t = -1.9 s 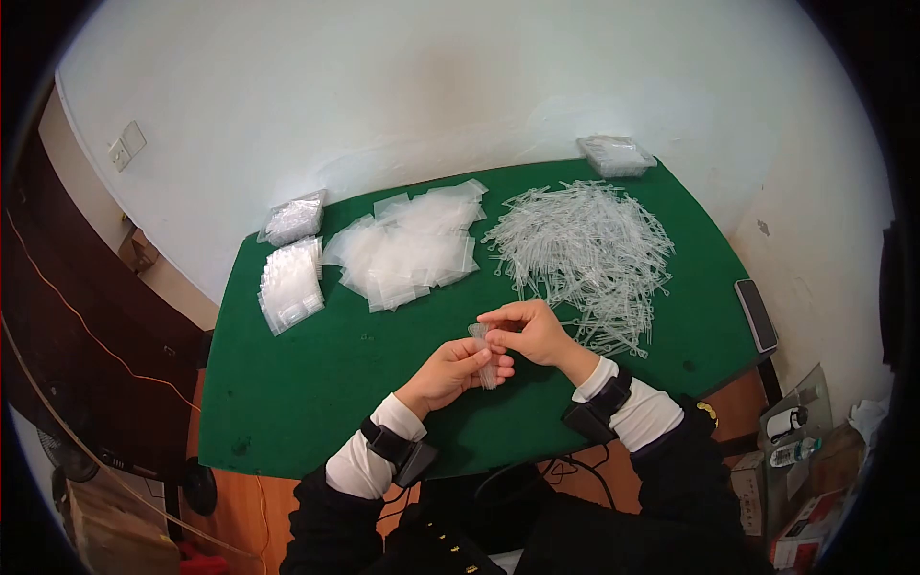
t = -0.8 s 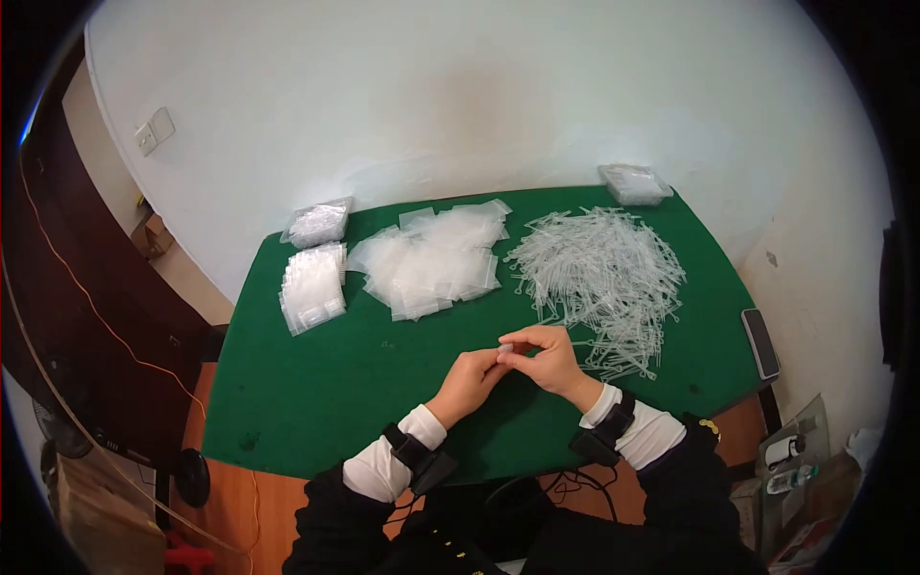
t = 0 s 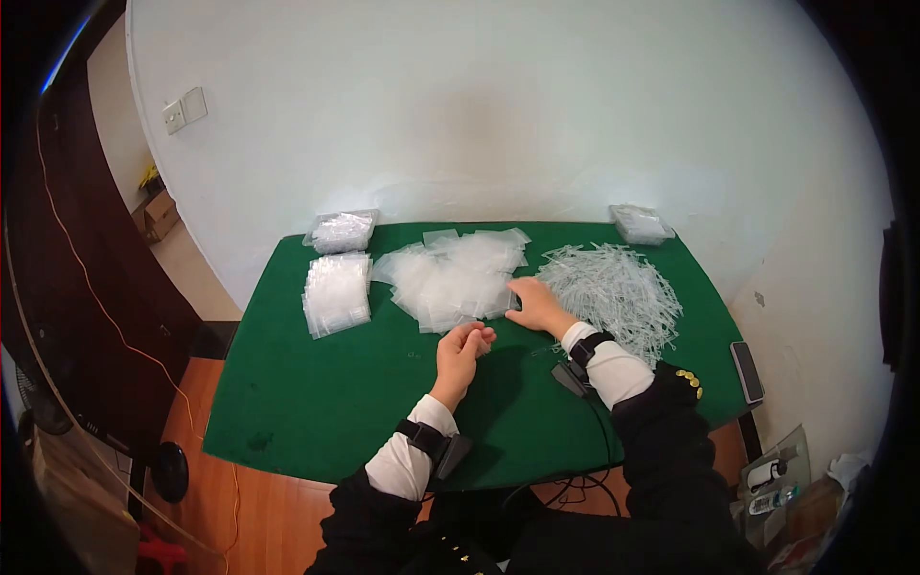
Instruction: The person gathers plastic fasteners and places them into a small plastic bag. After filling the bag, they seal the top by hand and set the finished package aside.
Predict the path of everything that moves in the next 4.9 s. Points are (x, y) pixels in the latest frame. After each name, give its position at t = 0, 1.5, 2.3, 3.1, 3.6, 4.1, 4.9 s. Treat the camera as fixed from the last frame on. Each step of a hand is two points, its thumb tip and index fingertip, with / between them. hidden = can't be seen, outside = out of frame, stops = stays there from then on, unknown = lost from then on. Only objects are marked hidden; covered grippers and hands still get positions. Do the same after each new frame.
bundle of clear plastic fasteners: (480, 339) (476, 338) (471, 334) (490, 343) (499, 347) (522, 391) (515, 381)
small clear zip bag: (492, 298) (531, 421) (514, 369) (518, 356) (523, 358) (531, 414) (518, 389)
left hand: (479, 331)/(486, 326) (471, 325)/(477, 320) (467, 324)/(473, 318) (493, 338)/(502, 335) (503, 350)/(512, 350) (523, 382)/(529, 385) (505, 361)/(505, 345)
right hand: (508, 306)/(511, 288) (505, 393)/(511, 362) (500, 380)/(513, 332) (504, 369)/(520, 327) (509, 365)/(525, 322) (519, 356)/(516, 356) (525, 356)/(521, 350)

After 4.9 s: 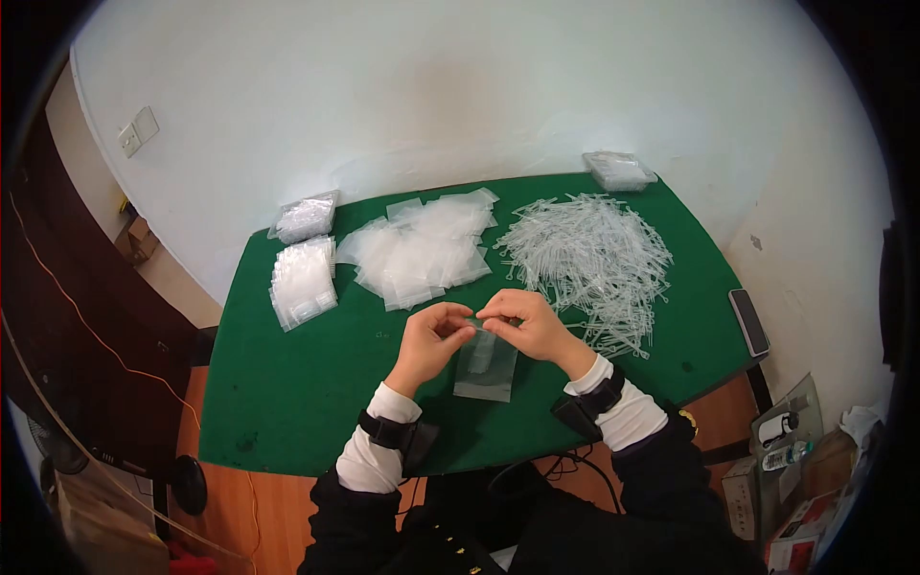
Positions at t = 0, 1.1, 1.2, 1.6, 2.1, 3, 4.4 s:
bundle of clear plastic fasteners: (483, 354) (473, 322) (475, 319) (483, 320) (475, 324) (476, 313) (489, 325)
small clear zip bag: (486, 362) (468, 321) (469, 318) (477, 314) (475, 319) (477, 313) (487, 318)
left hand: (471, 332)/(470, 315) (468, 329)/(470, 319) (466, 325)/(472, 319) (462, 316)/(480, 316) (446, 308)/(462, 307) (448, 308)/(462, 300) (462, 317)/(466, 315)
right hand: (489, 325)/(484, 319) (490, 314)/(489, 319) (489, 312)/(490, 319) (500, 300)/(506, 309) (496, 304)/(504, 311) (493, 309)/(503, 287) (504, 296)/(507, 310)

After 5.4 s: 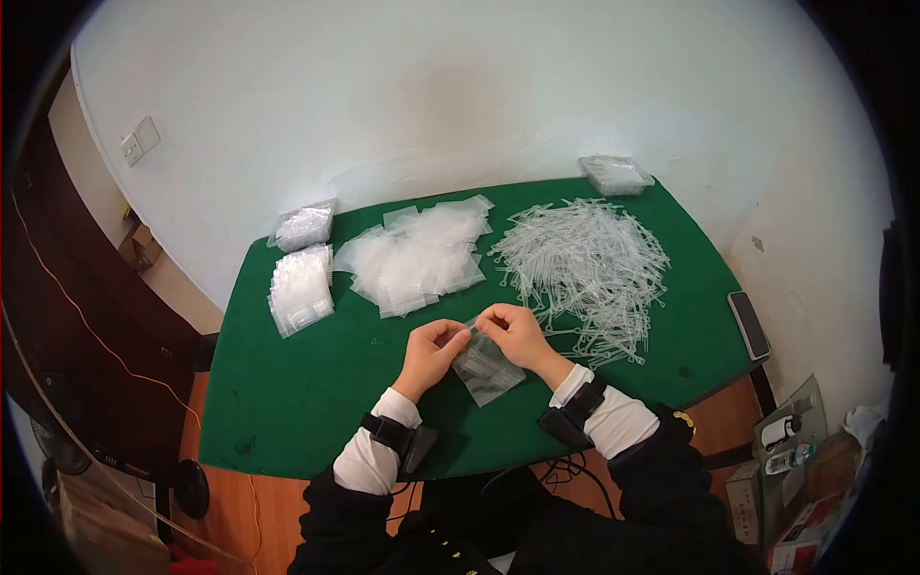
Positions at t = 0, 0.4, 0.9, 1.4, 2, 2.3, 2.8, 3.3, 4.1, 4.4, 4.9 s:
bundle of clear plastic fasteners: (484, 368) (485, 374) (492, 362) (490, 369) (493, 367) (494, 369) (491, 372) (501, 363) stops
small clear zip bag: (484, 365) (485, 371) (490, 356) (489, 367) (491, 362) (494, 366) (491, 370) (501, 359) (500, 372) (502, 369) (504, 363)
right hand: (480, 322)/(482, 326) (477, 329)/(479, 331) (486, 317)/(489, 322) (478, 338)/(476, 331) (489, 320)/(493, 320) (484, 323)/(486, 324) (480, 330)/(482, 332) (492, 314)/(494, 317) (481, 343)/(482, 339) (484, 335)/(488, 334) (493, 323)/(498, 321)

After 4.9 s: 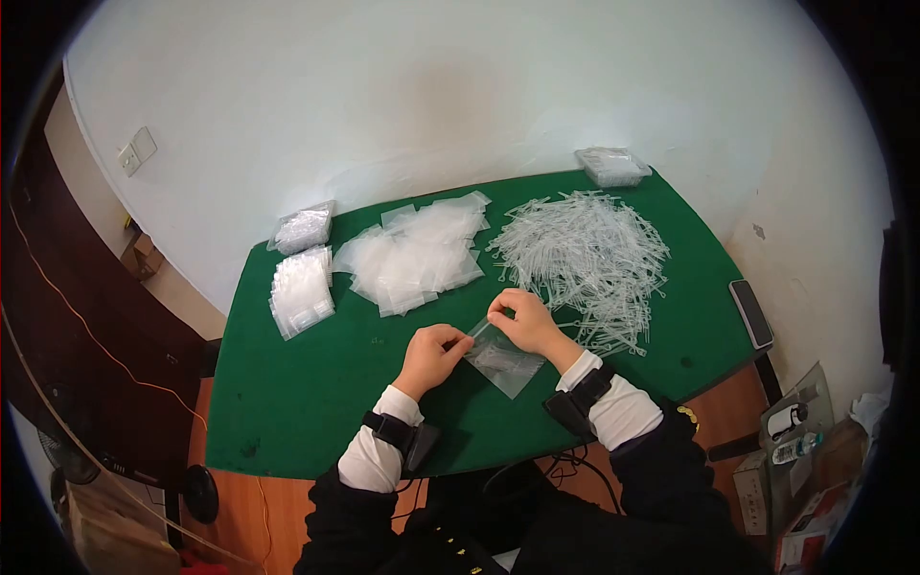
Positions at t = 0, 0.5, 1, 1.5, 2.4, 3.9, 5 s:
bundle of clear plastic fasteners: (505, 361) (493, 372) (499, 367) (503, 359) (505, 361) (489, 344) (490, 341)
small clear zip bag: (503, 358) (493, 370) (498, 364) (501, 355) (503, 359) (487, 341) (487, 338)
right hand: (492, 318)/(497, 316) (477, 335)/(480, 333) (485, 318)/(489, 320) (491, 311)/(492, 311) (487, 328)/(489, 328) (487, 314)/(486, 318) (492, 307)/(494, 301)

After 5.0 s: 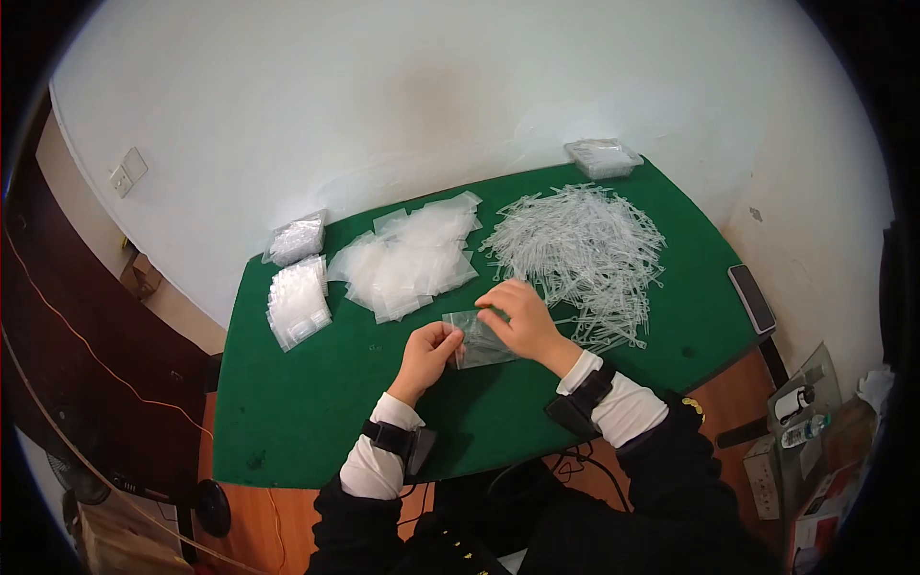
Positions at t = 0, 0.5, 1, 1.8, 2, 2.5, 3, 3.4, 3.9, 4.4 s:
bundle of clear plastic fasteners: (486, 342) (496, 369) (497, 372) (502, 355) (504, 364) (508, 356) (502, 371) (505, 365) (509, 359) (489, 355)
small clear zip bag: (483, 339) (496, 363) (496, 368) (502, 351) (504, 361) (508, 352) (502, 368) (505, 363) (509, 355) (488, 351)
left hand: (458, 331)/(460, 340) (468, 342)/(469, 348) (470, 342)/(471, 343) (469, 345)/(465, 346) (471, 349)/(466, 347) (472, 349)/(467, 349) (475, 346)/(467, 349) (475, 349)/(471, 350) (477, 352)/(473, 353) (463, 335)/(460, 340)
right hand: (485, 308)/(487, 302) (480, 331)/(481, 326) (477, 333)/(479, 332) (484, 317)/(486, 312) (478, 334)/(478, 322) (488, 314)/(489, 308) (476, 335)/(474, 330) (479, 327)/(479, 321) (482, 319)/(481, 314) (485, 340)/(488, 337)

